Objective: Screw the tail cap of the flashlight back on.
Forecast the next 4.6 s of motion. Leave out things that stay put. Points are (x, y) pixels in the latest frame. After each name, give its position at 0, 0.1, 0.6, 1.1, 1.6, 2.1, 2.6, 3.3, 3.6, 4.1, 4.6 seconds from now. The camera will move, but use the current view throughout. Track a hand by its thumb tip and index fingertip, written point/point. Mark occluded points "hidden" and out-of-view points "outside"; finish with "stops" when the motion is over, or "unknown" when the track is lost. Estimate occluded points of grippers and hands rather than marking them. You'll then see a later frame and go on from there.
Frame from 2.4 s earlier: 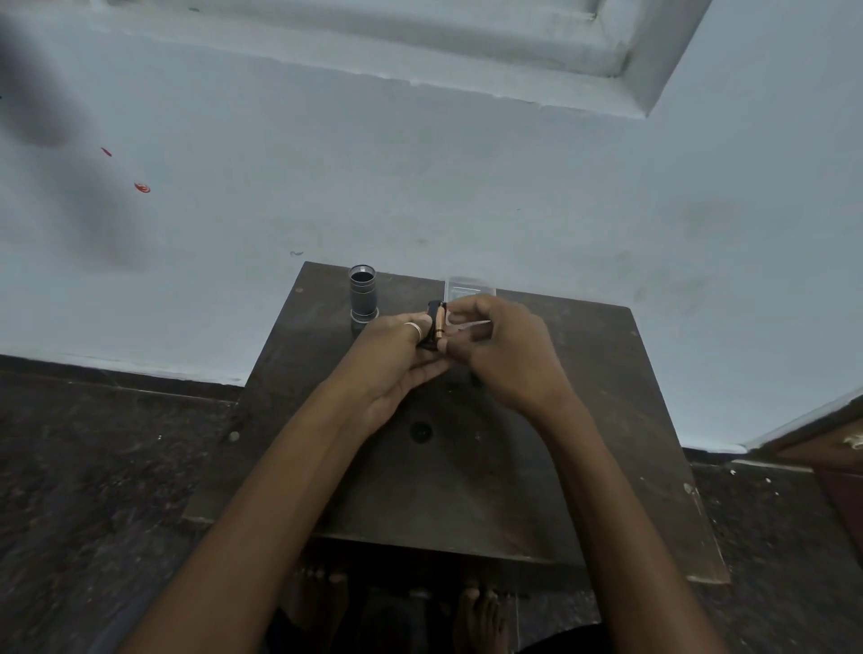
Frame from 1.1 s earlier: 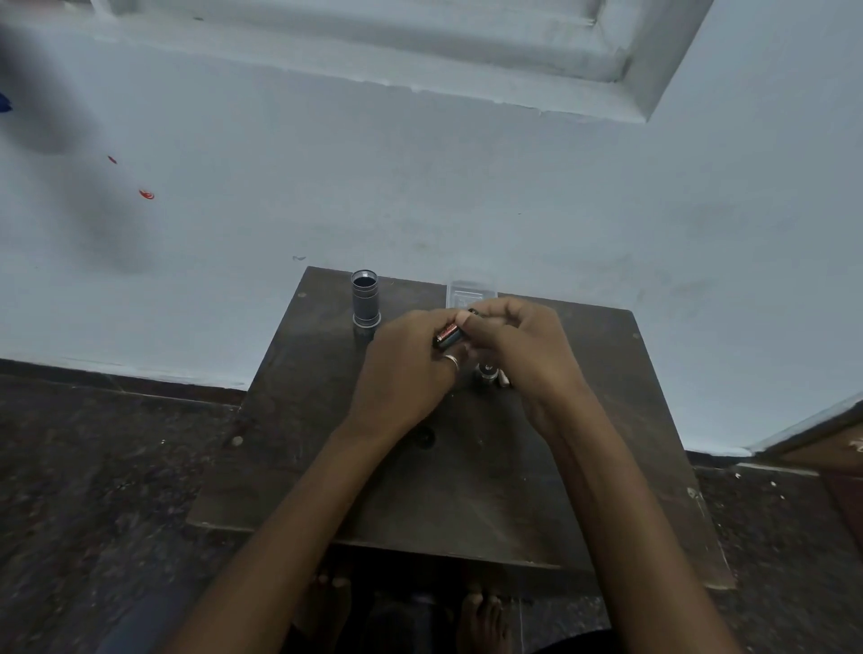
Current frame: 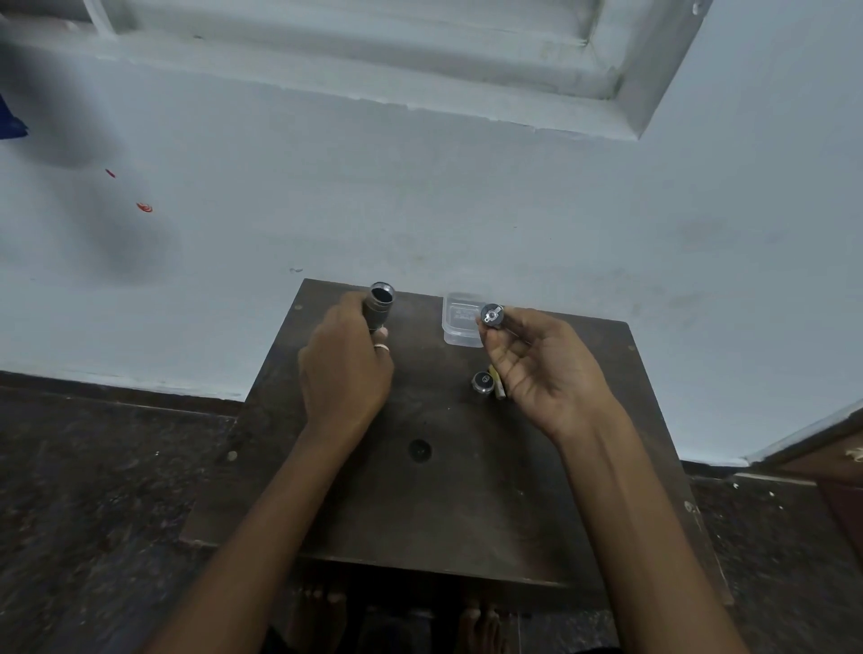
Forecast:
silver flashlight body: (378, 307) (393, 306) (424, 318) (427, 323) (422, 319) (421, 319) (427, 321) (434, 328) stops
black battery holder with batteries: (494, 317) (493, 315) (478, 306) (461, 313) hidden hidden hidden hidden hidden hidden hidden
flashlight tail cap: (483, 383) (483, 383) (483, 383) (483, 383) (481, 384) (478, 339) (483, 310) (471, 319) (470, 323) stops
left hand: (376, 327)/(368, 307) (386, 326)/(383, 297) (411, 336)/(426, 301) (417, 340)/(428, 307) (413, 337)/(420, 301) (413, 336)/(420, 301) (417, 337)/(427, 304) (414, 348)/(436, 310) stops
right hand: (497, 314)/(489, 308) (498, 312)/(492, 307) (498, 302)/(495, 301) (474, 305)/(482, 296) (477, 379)/(486, 353) (476, 350)/(483, 333) (476, 321)/(491, 295) (478, 332)/(472, 300) (475, 337)/(469, 306) (471, 325)/(471, 312) (470, 316)/(474, 344)

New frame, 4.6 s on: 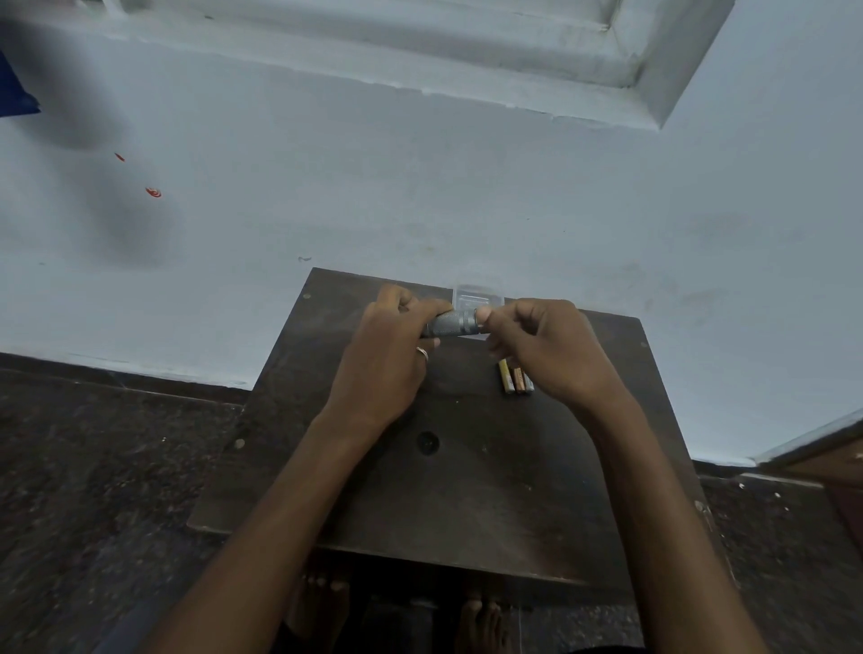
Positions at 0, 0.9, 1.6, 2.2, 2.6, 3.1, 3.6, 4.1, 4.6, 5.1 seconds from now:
right hand: (482, 308)/(485, 337) (480, 314)/(486, 342) (478, 331)/(480, 334) (477, 331)/(486, 333) (476, 336)/(480, 318) (479, 315)/(487, 344) (480, 312)/(493, 353) (473, 329)/(485, 338) (474, 332)/(481, 325) (473, 336)/(481, 321)

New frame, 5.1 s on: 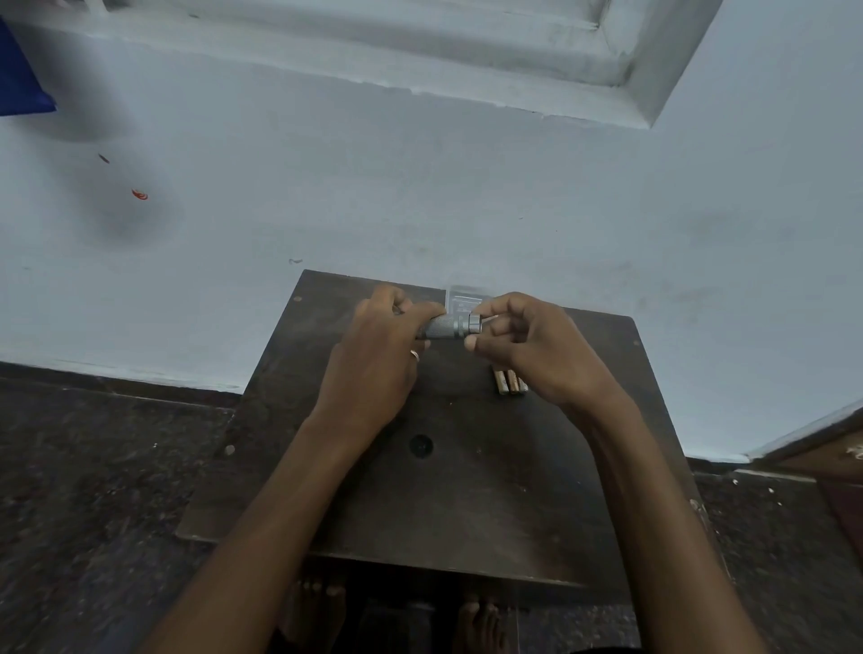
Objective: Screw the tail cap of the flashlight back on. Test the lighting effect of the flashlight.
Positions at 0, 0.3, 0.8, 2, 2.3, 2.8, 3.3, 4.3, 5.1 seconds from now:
silver flashlight body: (440, 326) (441, 329) (439, 326) (444, 324) (450, 320) (455, 300) (463, 307) (497, 287) (497, 288)
flashlight tail cap: (475, 324) (474, 327) (474, 322) (474, 320) (482, 315) (497, 306) (511, 297) (550, 272) (549, 273)
left hand: (411, 340)/(443, 303) (417, 343)/(444, 305) (413, 341)/(443, 304) (432, 338)/(447, 301) (449, 341)/(445, 291) (432, 302)/(418, 293) (418, 279)/(420, 288) (282, 244)/(361, 270) (279, 240)/(367, 264)
right hand: (466, 338)/(474, 322) (470, 318)/(481, 356) (467, 340)/(474, 322) (473, 314)/(477, 324) (483, 298)/(484, 299) (505, 273)/(493, 294) (487, 287)/(498, 295) (526, 268)/(549, 267) (528, 266)/(544, 270)

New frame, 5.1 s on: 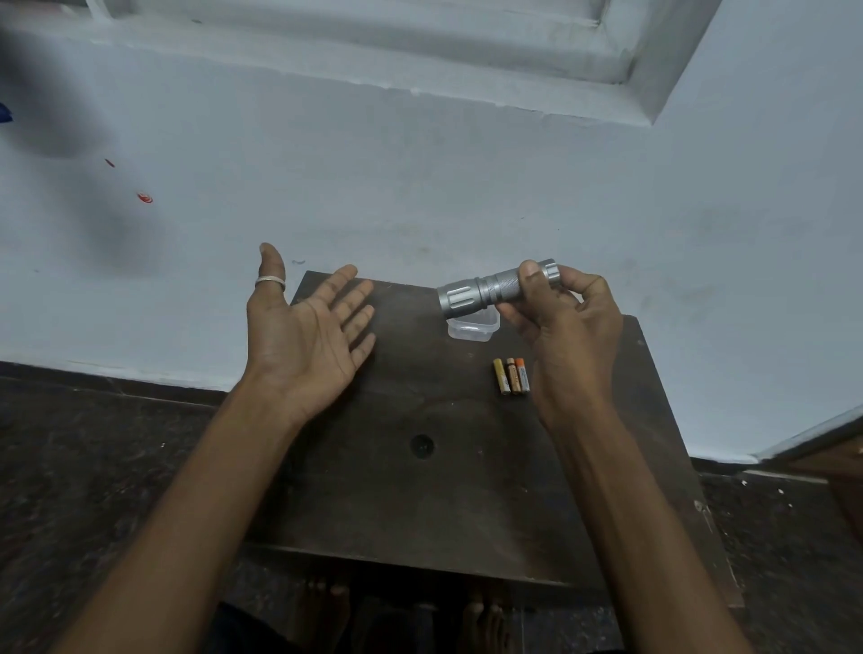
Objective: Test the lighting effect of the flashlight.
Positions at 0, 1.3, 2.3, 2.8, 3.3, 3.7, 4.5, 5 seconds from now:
silver flashlight body: (498, 289) (472, 295) (461, 309) (487, 300) (508, 286) (484, 288) (472, 292) (463, 295)
flashlight tail cap: (549, 272) (523, 282) (487, 275) (518, 266) (559, 270) (536, 270) (524, 272) (513, 272)
left hand: (279, 242)/(368, 265) (303, 251)/(367, 272) (304, 249)/(367, 277) (311, 249)/(373, 280) (311, 247)/(380, 281) (304, 244)/(386, 271) (323, 246)/(408, 273) (339, 246)/(410, 279)
right hand: (528, 266)/(544, 270) (502, 273)/(518, 271) (464, 282)/(505, 255) (496, 266)/(532, 250) (543, 258)/(561, 267) (520, 259)/(534, 268) (510, 260)/(520, 267) (495, 263)/(511, 268)

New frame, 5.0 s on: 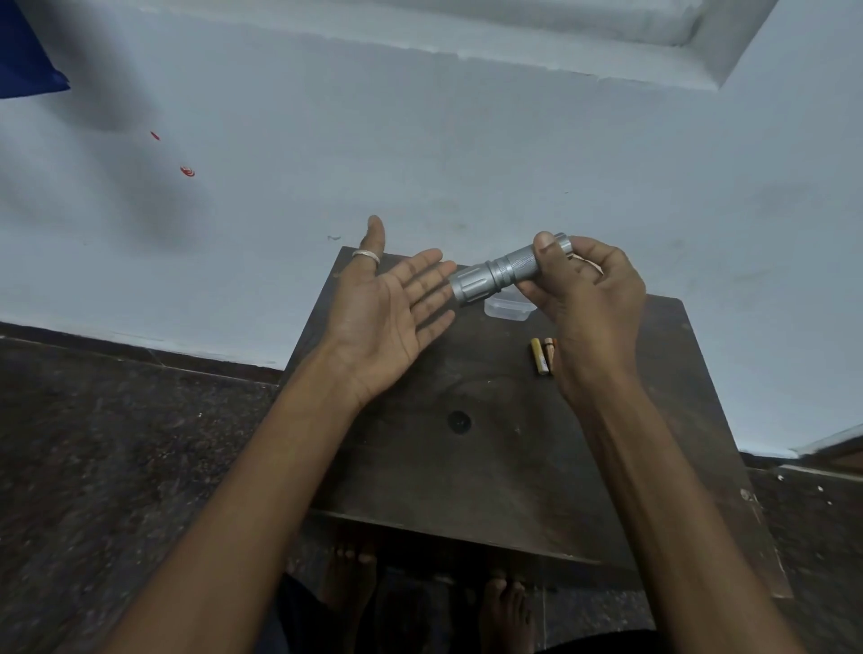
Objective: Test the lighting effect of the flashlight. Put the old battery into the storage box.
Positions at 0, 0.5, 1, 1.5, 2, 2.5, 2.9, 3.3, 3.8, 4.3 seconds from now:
silver flashlight body: (507, 270) (501, 281) (409, 229) (375, 226) stops
flashlight tail cap: (562, 245) (537, 244) (416, 197) (373, 201) stops
pair of yellow and copper batteries: (543, 356) (543, 356) (543, 356) (543, 356) (543, 354) (543, 351) (535, 328) (528, 306) (520, 280) hidden
orange-tipped silver battery: (560, 352) (560, 352) (560, 352) (560, 352) (559, 348) (558, 343) (556, 343) (546, 352) (556, 316) hidden
left hand: (383, 217)/(450, 253) (492, 314)/(496, 288) (388, 269)/(396, 251) (364, 271)/(370, 253) (458, 316)/(455, 313) (535, 348)/(529, 345) (540, 340)/(526, 343) (506, 262)/(513, 234) (499, 256)/(498, 231) (488, 272)/(480, 284)
right hand: (542, 237)/(557, 243) (521, 244)/(550, 243) (391, 245)/(401, 256) (365, 253)/(378, 245) (488, 308)/(485, 304) (558, 350)/(567, 360) (557, 341)/(569, 348) (557, 346)/(566, 344) (566, 323)/(563, 330) (520, 276)/(507, 268)

